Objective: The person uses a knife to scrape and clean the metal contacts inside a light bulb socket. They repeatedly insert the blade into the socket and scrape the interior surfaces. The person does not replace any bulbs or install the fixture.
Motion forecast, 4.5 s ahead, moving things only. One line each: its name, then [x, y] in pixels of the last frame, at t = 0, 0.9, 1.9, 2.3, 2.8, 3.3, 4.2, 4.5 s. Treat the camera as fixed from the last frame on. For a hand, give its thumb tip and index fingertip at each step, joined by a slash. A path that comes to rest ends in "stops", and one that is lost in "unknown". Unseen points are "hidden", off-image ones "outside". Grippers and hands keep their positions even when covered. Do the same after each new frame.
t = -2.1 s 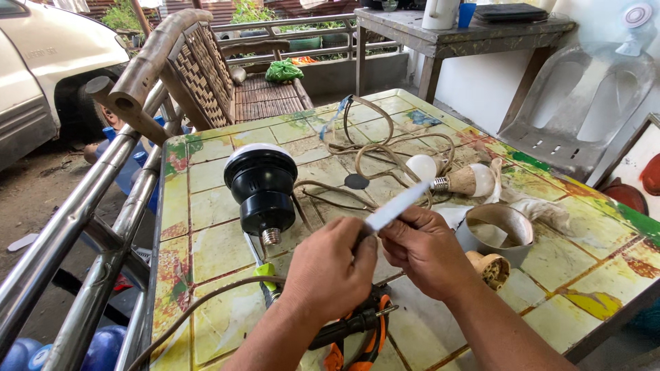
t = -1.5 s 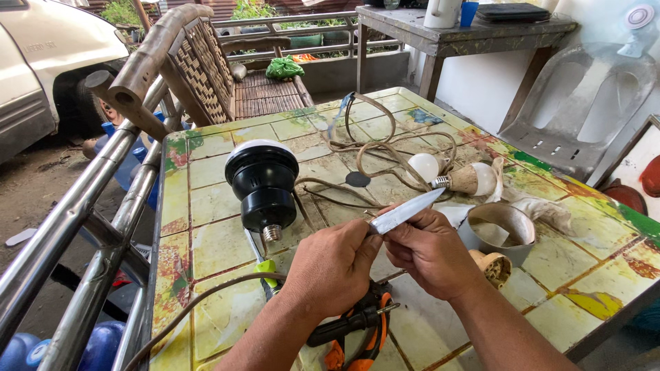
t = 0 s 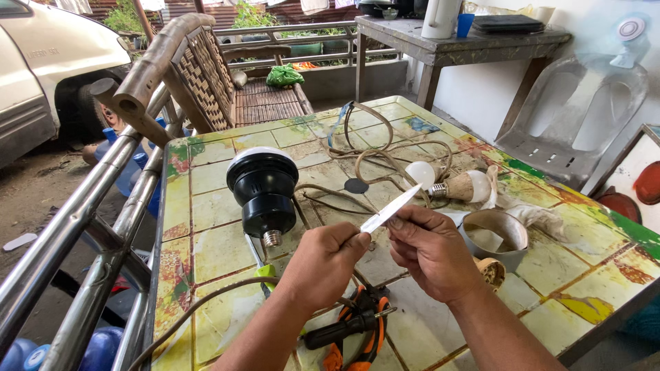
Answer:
kitchen knife with dark handle: [385, 214] [327, 196] [374, 215] [375, 218] [369, 211] [351, 201] [384, 220] [387, 216]
left hand: [368, 234]/[361, 254] [359, 225]/[354, 229] [353, 243]/[344, 242] [352, 241]/[344, 240] [347, 235]/[337, 238] [353, 238]/[352, 236] [358, 246]/[347, 245] [356, 244]/[347, 241]
right hand: [398, 221]/[390, 219] [367, 245]/[362, 240] [367, 244]/[356, 245] [367, 240]/[356, 246] [364, 238]/[351, 240] [378, 238]/[365, 244] [374, 244]/[366, 253] [374, 236]/[373, 252]

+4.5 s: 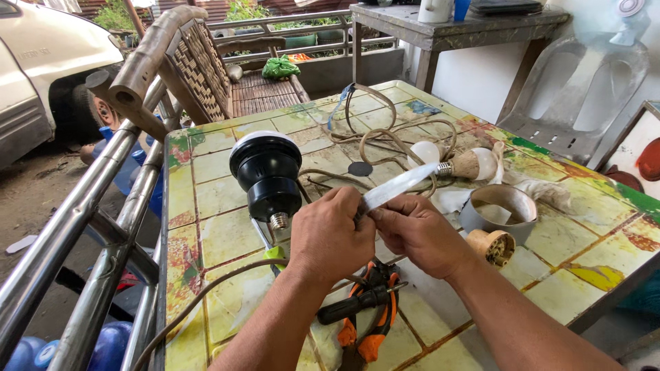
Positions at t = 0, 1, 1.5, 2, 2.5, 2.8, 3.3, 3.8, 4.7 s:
kitchen knife with dark handle: [390, 191] [341, 180] [324, 181] [299, 165] [306, 171] [299, 173] [306, 177] [365, 203] [369, 200]
beige electrical cord: [376, 163] [372, 162] [371, 167] [363, 158] [368, 162] [369, 167] stops
left hand: [360, 220]/[350, 217] [363, 214]/[358, 217] [346, 211]/[348, 217] [326, 195]/[330, 194] [335, 201]/[335, 210] [333, 204]/[332, 208] [335, 213]/[337, 213] [354, 230]/[335, 236] [358, 226]/[337, 239]
right hand: [377, 212]/[377, 228] [375, 226]/[365, 223] [357, 227]/[348, 226] [350, 205]/[342, 203] [355, 215]/[352, 203] [353, 220]/[345, 202] [354, 219]/[338, 216] [356, 215]/[347, 220] [364, 214]/[347, 209]

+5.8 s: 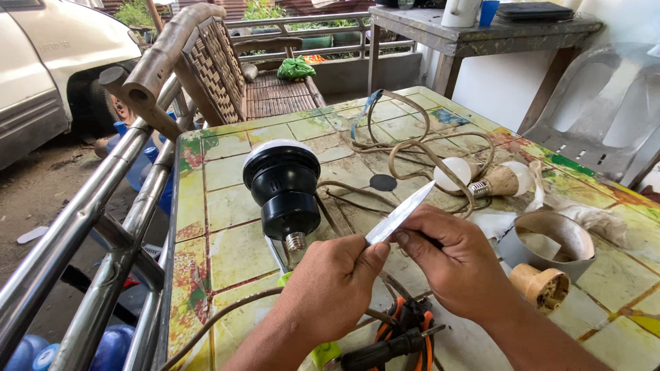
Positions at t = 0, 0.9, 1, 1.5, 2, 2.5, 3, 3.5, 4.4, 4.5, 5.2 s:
kitchen knife with dark handle: [395, 218] [399, 214] [407, 218] [407, 223] [395, 225] [388, 218] [390, 215] [338, 212] [368, 190] [363, 185] [261, 207]
left hand: [385, 245]/[367, 278] [384, 245]/[363, 274] [393, 246]/[370, 270] [390, 252]/[369, 269] [381, 245]/[356, 270] [377, 241]/[358, 279] [370, 235]/[368, 284] [368, 241]/[360, 261] [361, 236]/[355, 245] [360, 233]/[355, 243] [275, 197]/[280, 198]
right hand: [401, 239]/[392, 235] [396, 242]/[385, 236] [402, 238]/[388, 232] [403, 244]/[389, 235] [408, 236]/[394, 231] [395, 239]/[389, 235] [406, 232]/[395, 223] [398, 229]/[392, 223] [383, 250]/[374, 241] [382, 248]/[375, 238] [407, 240]/[398, 235]

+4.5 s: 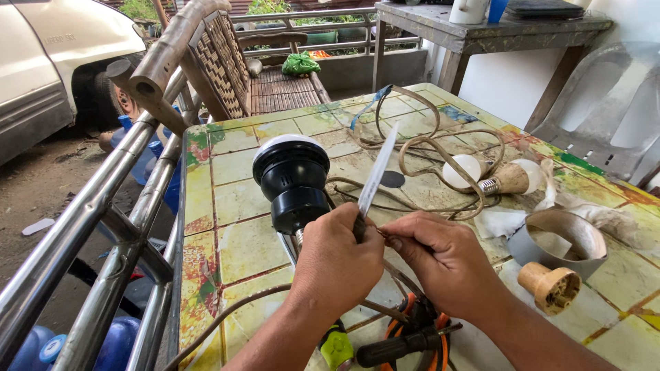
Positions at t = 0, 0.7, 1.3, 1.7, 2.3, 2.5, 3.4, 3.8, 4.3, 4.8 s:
kitchen knife with dark handle: [374, 180] [272, 201] [252, 130] [294, 149] [307, 149] [359, 179] [366, 185] [368, 190] [390, 199] [388, 194]
beige electrical cord: [409, 175] [413, 178] [418, 173] [416, 181] [421, 178] [421, 177] [424, 178] [425, 181] stops
large black bulb with white top: [294, 182] [294, 182] [258, 190] [296, 186] stops
left hand: [370, 228]/[365, 238] [286, 191]/[291, 193] [273, 169]/[225, 156] [314, 191]/[274, 167] [315, 190]/[302, 186] [391, 227]/[395, 225] [395, 233]/[393, 237] [394, 241]/[391, 247] [390, 238]/[384, 242] [385, 228]/[381, 235]
right hand: [392, 244]/[385, 234] [418, 236]/[409, 231] [405, 237]/[396, 228] [405, 235]/[399, 227] [413, 230]/[401, 222] [408, 238]/[396, 228] [398, 249]/[393, 215] [401, 252]/[401, 242] [407, 234]/[398, 241] [405, 222]/[396, 235]

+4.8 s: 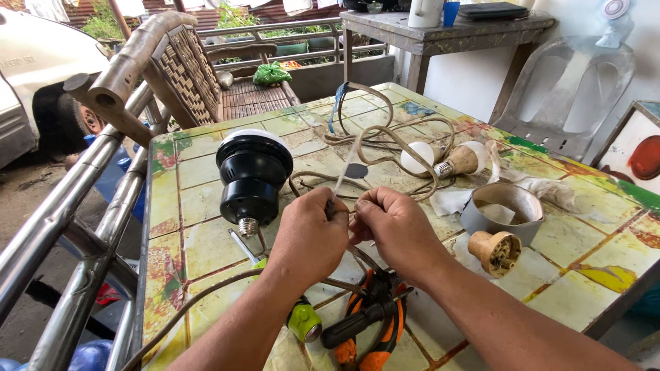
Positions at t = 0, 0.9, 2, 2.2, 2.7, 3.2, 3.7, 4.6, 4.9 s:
kitchen knife with dark handle: [342, 175] [348, 168] [377, 195] [371, 193] [360, 197] [327, 171] [341, 161] [342, 155] [377, 191]
left hand: [341, 207]/[339, 215] [341, 204]/[338, 205] [362, 226]/[345, 236] [360, 225]/[345, 234] [346, 225]/[336, 238] [325, 206]/[315, 215] [342, 203]/[333, 207] [339, 197]/[331, 204] [357, 223]/[344, 236]
right hand: [361, 201]/[354, 214] [352, 219]/[358, 218] [362, 212]/[365, 217] [361, 212]/[363, 212] [356, 214]/[359, 212] [366, 206]/[361, 201] [354, 217]/[355, 209] [351, 212]/[347, 206] [366, 206]/[363, 207]

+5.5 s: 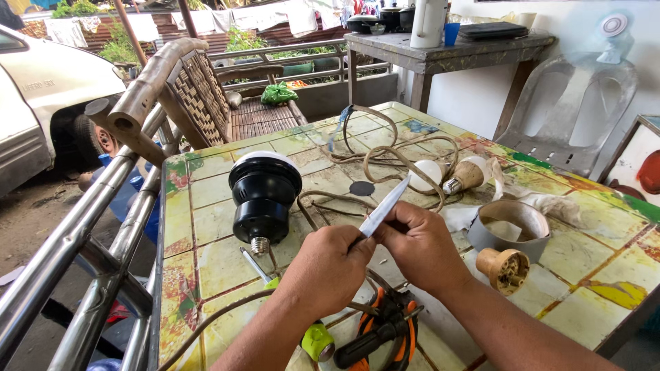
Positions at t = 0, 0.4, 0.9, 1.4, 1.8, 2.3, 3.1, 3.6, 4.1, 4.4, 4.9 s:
kitchen knife with dark handle: [382, 210] [380, 211] [332, 191] [341, 180] [337, 179] [358, 177] [318, 194] [320, 195] [329, 205] [308, 193] [312, 198]
beige electrical cord: [376, 180] [377, 180] [380, 183] [375, 181] [376, 182] [399, 181] [395, 196] [386, 190] stops
tan light bulb socket: [503, 269] [503, 269] [503, 269] [503, 269] [503, 269] [503, 269] [478, 278] [405, 250] [410, 261] [418, 261] [418, 257]
left hand: [374, 241]/[361, 257] [370, 243]/[359, 254] [331, 223]/[334, 235] [357, 217]/[359, 224] [350, 222]/[352, 229] [370, 221]/[372, 224] [345, 204]/[345, 208] [341, 218]/[339, 221] [350, 222]/[349, 231] [330, 215]/[330, 221] [340, 217]/[340, 222]
right hand: [374, 227]/[369, 225] [376, 223]/[371, 224] [384, 220]/[379, 224] [363, 236]/[360, 231] [361, 239]/[355, 238] [466, 221]/[468, 203] [476, 261]/[473, 243] [408, 237]/[405, 229] [416, 258]/[410, 234] [427, 251]/[415, 234] [431, 244]/[420, 225]

